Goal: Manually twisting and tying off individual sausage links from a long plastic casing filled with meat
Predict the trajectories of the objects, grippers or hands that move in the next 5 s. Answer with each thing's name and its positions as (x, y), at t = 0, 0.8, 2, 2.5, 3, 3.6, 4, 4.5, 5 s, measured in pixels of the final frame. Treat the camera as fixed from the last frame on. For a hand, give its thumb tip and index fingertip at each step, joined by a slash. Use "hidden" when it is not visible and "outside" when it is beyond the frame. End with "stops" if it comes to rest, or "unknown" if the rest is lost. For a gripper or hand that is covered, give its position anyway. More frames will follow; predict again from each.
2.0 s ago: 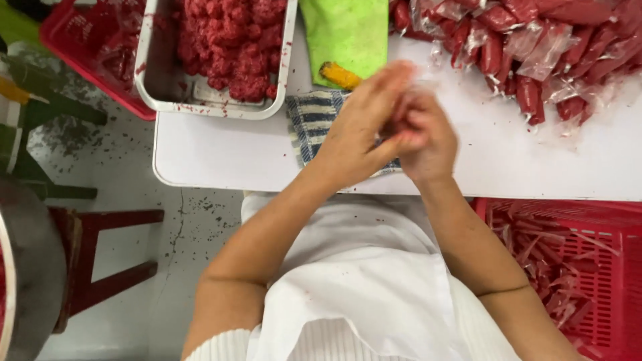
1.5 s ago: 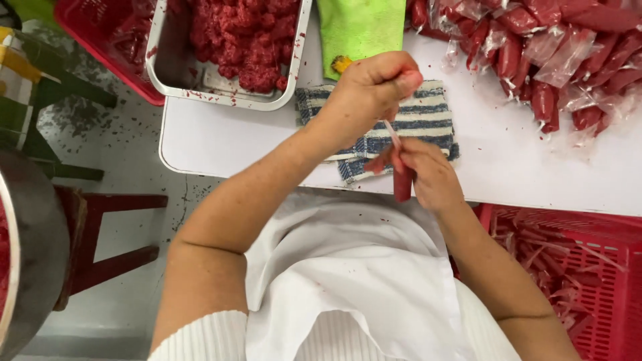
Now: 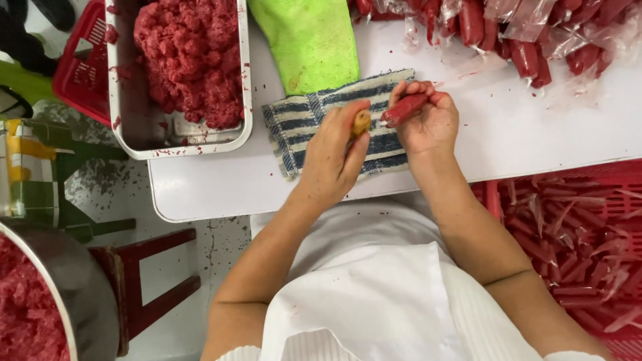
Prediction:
yellow-handled pricking tool: (360, 123) (344, 123) (321, 123) stops
red sausage in plastic casing: (404, 109) (400, 113) (336, 149) (356, 144) (371, 173) (392, 136) (400, 175) hidden hidden
left hand: (365, 132)/(369, 100) (346, 133)/(347, 113) (369, 152)/(377, 160) (361, 168)/(365, 179) (380, 191)/(365, 165) (392, 148)/(370, 109) (401, 169)/(390, 175) (417, 166)/(428, 139) (406, 154)/(412, 148)
right hand: (434, 91)/(431, 94) (435, 84)/(431, 92) (370, 139)/(370, 134) (364, 177)/(373, 178) (374, 173)/(370, 174) (392, 119)/(419, 92) (396, 174)/(377, 144) (527, 235)/(533, 214) (527, 0)/outside

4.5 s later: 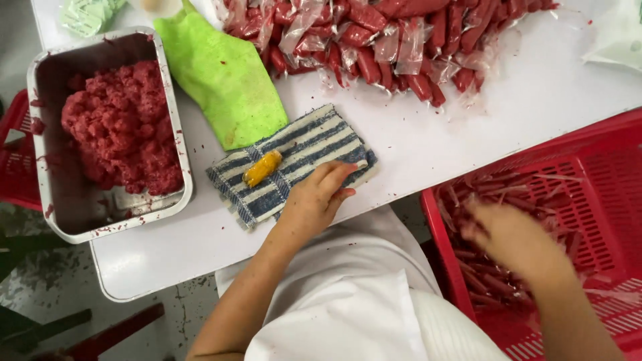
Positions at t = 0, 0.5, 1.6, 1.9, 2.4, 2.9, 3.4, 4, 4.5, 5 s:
red sausage in plastic casing: hidden (406, 31) (291, 209) (276, 219) (266, 224) (221, 282) (170, 317) (205, 300) (240, 214) (293, 194)
left hand: (351, 192)/(354, 166) (340, 183)/(344, 176) (304, 213)/(307, 212) (285, 221)/(286, 229) (291, 241)/(276, 197) (248, 298)/(244, 283) (163, 323)/(172, 325) (223, 246)/(229, 259) (227, 194)/(234, 175) (285, 176)/(289, 172)
right hand: (460, 231)/(462, 211) (402, 44)/(411, 22) (309, 210)/(291, 184) (298, 193)/(305, 201) (275, 194)/(283, 204) (230, 238)/(259, 230) (174, 185)/(178, 184) (192, 243)/(180, 235) (247, 193)/(253, 201) (301, 179)/(307, 196)

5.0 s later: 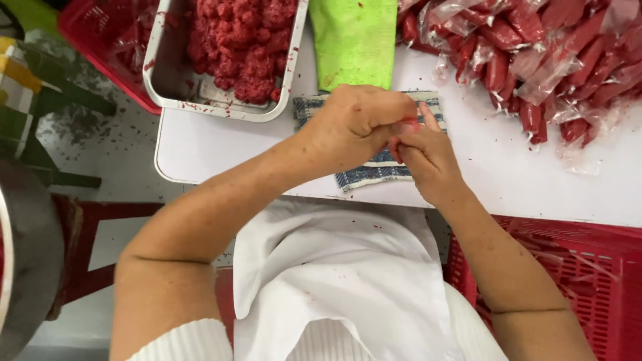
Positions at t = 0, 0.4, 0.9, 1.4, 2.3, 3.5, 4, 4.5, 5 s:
red sausage in plastic casing: (396, 149) (386, 157) (387, 224) (364, 122) (388, 161) hidden hidden hidden hidden
red sausage in plastic casing: hidden hidden hidden hidden hidden hidden (629, 74) (399, 169) (373, 155)
left hand: (414, 125)/(423, 123) (321, 108)/(352, 133) (365, 209)/(367, 213) (383, 140)/(390, 152) (391, 170)/(387, 151) (435, 180)/(450, 165) (401, 162)/(407, 155) (415, 147)/(421, 97) (376, 163)/(366, 164)
right hand: (400, 141)/(396, 160) (381, 157)/(380, 161) (393, 224)/(384, 229) (389, 126)/(389, 127) (385, 156)/(383, 146) (601, 137)/(586, 162) outside (496, 91)/(476, 117) (416, 143)/(395, 130)

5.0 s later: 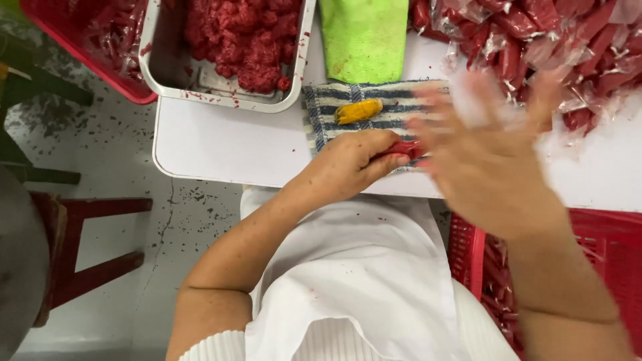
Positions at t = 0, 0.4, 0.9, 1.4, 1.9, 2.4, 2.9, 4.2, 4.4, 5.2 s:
red sausage in plastic casing: (399, 150) (369, 151) (329, 171) (260, 202) (314, 177) (370, 151) (377, 151) (403, 154) (410, 150) (411, 142)
left hand: (403, 158)/(390, 159) (383, 158)/(362, 164) (344, 190)/(327, 188) (273, 206)/(276, 210) (277, 124)/(286, 109) (370, 152)/(377, 140) (353, 198)/(359, 205) (408, 181)/(401, 146) (413, 174)/(405, 148) (414, 144)/(418, 136)
right hand: (444, 138)/(420, 124) (392, 132)/(393, 147) (371, 137)/(399, 134) outside (277, 131)/(271, 131) (378, 142)/(374, 158) (370, 190)/(362, 185) (407, 150)/(401, 158) (412, 152)/(404, 156) (398, 143)/(413, 120)

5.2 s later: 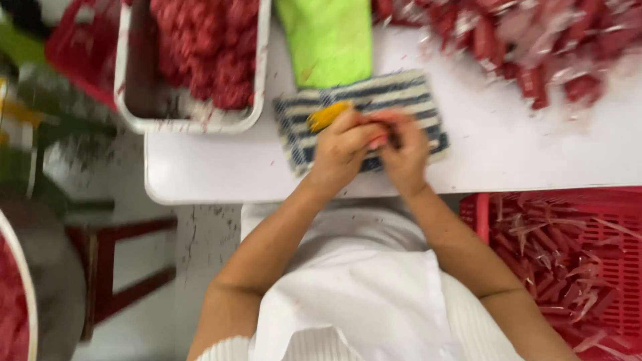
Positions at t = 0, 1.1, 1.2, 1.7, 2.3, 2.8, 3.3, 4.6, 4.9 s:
yellow-handled pricking tool: (329, 116) (329, 116) (329, 116) (329, 116) (329, 123) (355, 133) (289, 47) stops
red sausage in plastic casing: hidden hidden hidden hidden (397, 130) (390, 126) (380, 133) (338, 171) (311, 181)
left hand: (383, 140)/(387, 130) (387, 141)/(394, 135) (387, 140)/(395, 134) (406, 149)/(416, 138) (320, 130)/(322, 116) (345, 142)/(351, 129) (388, 103)/(378, 42) (345, 174)/(324, 185) (311, 182)/(305, 187)
right hand: (369, 140)/(385, 114) outside (630, 18)/outside (506, 46)/(556, 9) (467, 84)/(448, 89) (466, 83)/(444, 90) (434, 74)/(421, 82) (354, 176)/(349, 142) (325, 154)/(345, 176)

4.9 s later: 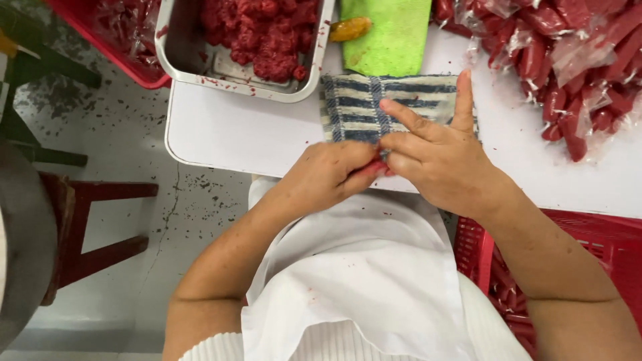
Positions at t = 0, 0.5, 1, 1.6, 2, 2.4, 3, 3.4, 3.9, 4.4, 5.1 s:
red sausage in plastic casing: (374, 167) (313, 167) (251, 196) (380, 134) (440, 151) (379, 158) (395, 173) (413, 106) (414, 149) (416, 141) hidden
left hand: (379, 169)/(368, 172) (327, 176)/(304, 179) (248, 208)/(273, 203) (396, 134)/(403, 96) (455, 140)/(455, 149) (355, 158)/(371, 146) (407, 161)/(411, 165) (416, 127)/(415, 144) (422, 173)/(420, 134) (415, 155)/(406, 134) (489, 156)/(495, 147)
right hand: (394, 143)/(408, 168) (352, 134)/(361, 130) outside (381, 133)/(372, 133) (434, 149)/(420, 160) (387, 154)/(393, 153) (430, 165)/(429, 169) (422, 124)/(420, 126) (418, 148)/(416, 152) (412, 140)/(439, 113) (519, 223)/(519, 228)

